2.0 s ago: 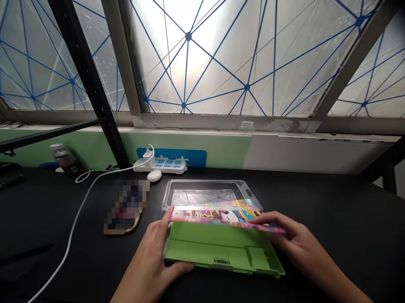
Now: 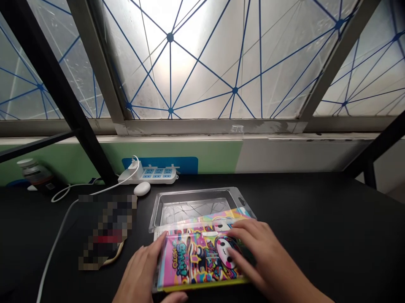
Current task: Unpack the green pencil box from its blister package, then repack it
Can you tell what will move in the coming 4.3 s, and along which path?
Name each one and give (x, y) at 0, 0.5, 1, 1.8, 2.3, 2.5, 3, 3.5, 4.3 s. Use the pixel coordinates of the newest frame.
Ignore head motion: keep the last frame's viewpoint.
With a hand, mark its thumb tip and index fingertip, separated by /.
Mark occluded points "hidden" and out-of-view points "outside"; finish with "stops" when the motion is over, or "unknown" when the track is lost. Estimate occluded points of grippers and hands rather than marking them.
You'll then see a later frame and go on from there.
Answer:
green pencil box with cartoon lids: (206, 260) (207, 260) (209, 265) (212, 266) (215, 262) (213, 245) (206, 207) (202, 208) (198, 208)
colorful printed backing card: (209, 224) (209, 224) (209, 224) (209, 224) (209, 224) (209, 224) (209, 224) (209, 224) (207, 249)
left hand: (174, 282)/(163, 236) (173, 281)/(156, 229) (155, 280)/(166, 244) outside/(160, 241) (173, 296)/(152, 237) (176, 271)/(162, 234) (177, 222)/(163, 185) (178, 212)/(168, 193) (199, 213)/(193, 193)
right hand: (232, 249)/(227, 237) (208, 244)/(211, 242) (215, 264)/(220, 255) (268, 278)/(253, 234) (266, 270)/(258, 232) (268, 254)/(262, 220) (248, 229)/(251, 189) (230, 215)/(225, 201) outside/(196, 244)

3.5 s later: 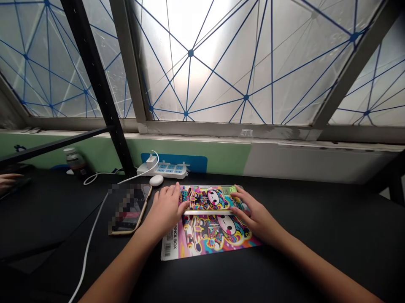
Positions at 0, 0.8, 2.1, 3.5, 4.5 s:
green pencil box with cartoon lids: (209, 199) (205, 199) (197, 205) (199, 207) (211, 212)
clear plastic blister tray: (208, 210) (204, 200) (197, 206) (199, 208) (209, 211)
colorful printed backing card: (209, 235) (209, 223) (260, 223) (273, 221) (267, 221)
left hand: (188, 200)/(180, 184) (206, 202)/(202, 187) (203, 203)/(200, 194) (203, 206)/(202, 194) (175, 174)/(190, 177)
right hand: (234, 208)/(231, 197) (216, 277)/(202, 226) (253, 206)/(265, 216) (248, 200)/(250, 204) (253, 212)/(250, 203)

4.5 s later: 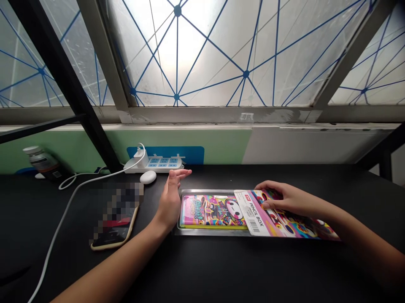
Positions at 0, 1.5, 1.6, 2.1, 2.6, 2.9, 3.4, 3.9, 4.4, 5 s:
green pencil box with cartoon lids: (216, 211) (214, 200) (215, 204) (212, 203) (217, 197) (213, 203) hidden hidden hidden (200, 200)
clear plastic blister tray: (216, 214) (213, 199) (214, 202) (211, 205) (216, 199) (211, 205) hidden hidden hidden (199, 203)
colorful printed backing card: (283, 216) (216, 211) (217, 219) (216, 218) (220, 181) (213, 192) (215, 198) (221, 202) (230, 199) (258, 200)
left hand: (170, 169)/(188, 171) (206, 205)/(204, 205) (214, 219)/(208, 211) (211, 221)/(203, 185) (214, 208)/(211, 175) (205, 209)/(202, 196) (216, 218)/(207, 191) (219, 219)/(203, 186) (216, 217)/(201, 185) (215, 217)/(202, 184)
right hand: (261, 204)/(255, 194) (244, 207)/(243, 210) (242, 213)/(229, 205) (232, 219)/(223, 193) (236, 205)/(236, 178) (237, 205)/(228, 195) (225, 225)/(214, 197) (251, 226)/(234, 204) (240, 228)/(223, 200) (240, 221)/(227, 200)

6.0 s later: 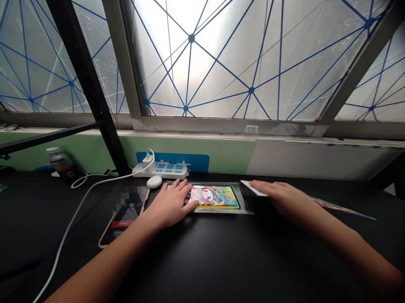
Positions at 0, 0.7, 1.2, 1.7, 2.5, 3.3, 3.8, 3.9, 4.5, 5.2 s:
green pencil box with cartoon lids: (204, 198) (211, 198) (211, 198) (213, 199) (210, 200) (224, 228) (226, 246) (226, 242) (231, 247) (226, 238)
colorful printed backing card: (304, 200) (222, 239) (225, 236) (220, 215) stops
left hand: (198, 201)/(192, 187) (201, 201)/(196, 187) (205, 202)/(198, 188) (205, 204)/(199, 190) (204, 202)/(200, 182) (195, 234)/(202, 228) (179, 262)/(189, 242) (174, 258)/(184, 235) (177, 264)/(181, 208) (183, 256)/(182, 225)
right hand: (275, 196)/(248, 184) (181, 280)/(172, 236) (179, 262)/(177, 242) (224, 197)/(223, 197) (230, 209)/(231, 190) (270, 234)/(261, 224) (261, 268)/(253, 232) (262, 267)/(251, 230) (267, 218)/(254, 217) (272, 260)/(260, 224)

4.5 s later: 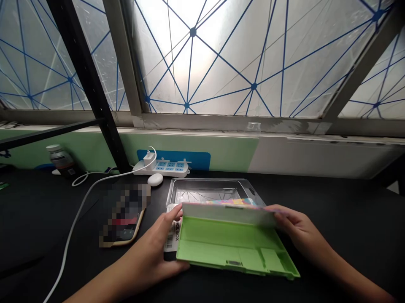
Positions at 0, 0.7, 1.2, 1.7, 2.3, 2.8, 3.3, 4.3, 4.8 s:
green pencil box with cartoon lids: (233, 244) (228, 236) (234, 240) (228, 243) (220, 234) (223, 242) (226, 236) (221, 176) (214, 193)
left hand: (179, 262)/(182, 205) (185, 253)/(184, 223) (185, 245)/(190, 228) (181, 268)/(181, 209) (181, 256)/(184, 210) (184, 257)/(182, 212) (170, 244)/(179, 211) (201, 188)/(189, 166) (194, 199)/(184, 181)
right hand: (270, 215)/(256, 214) (274, 257)/(262, 221) (273, 227)/(267, 218) (247, 226)/(246, 222) (220, 209)/(222, 213) outside/(270, 271) (282, 252)/(266, 223) (258, 187)/(254, 174) (247, 205)/(241, 194)

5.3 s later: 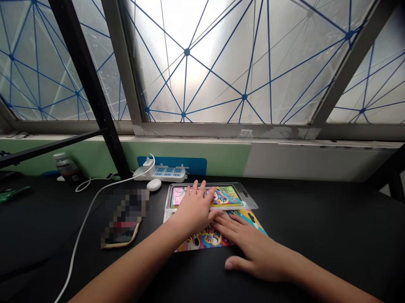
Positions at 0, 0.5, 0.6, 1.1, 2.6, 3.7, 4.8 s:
green pencil box with cartoon lids: (210, 197) (194, 196) (195, 195) (195, 199) (197, 213) (179, 214) hidden
clear plastic blister tray: (211, 198) (196, 197) (196, 196) (197, 200) (197, 215) (176, 216) hidden
colorful printed backing card: (215, 233) (219, 244) (221, 246) (235, 259) (285, 222) (262, 226) (228, 221)
left hand: (221, 210)/(214, 189) (203, 208)/(200, 189) (204, 208)/(199, 190) (203, 203)/(203, 197) (208, 219)/(212, 206) (217, 219)/(220, 205) (203, 202)/(203, 193)
right hand: (227, 270)/(210, 224) (226, 240)/(224, 230) (228, 229)/(225, 220) (238, 220)/(249, 223) (256, 201)/(262, 203) (238, 200)/(243, 206) (197, 210)/(198, 200)

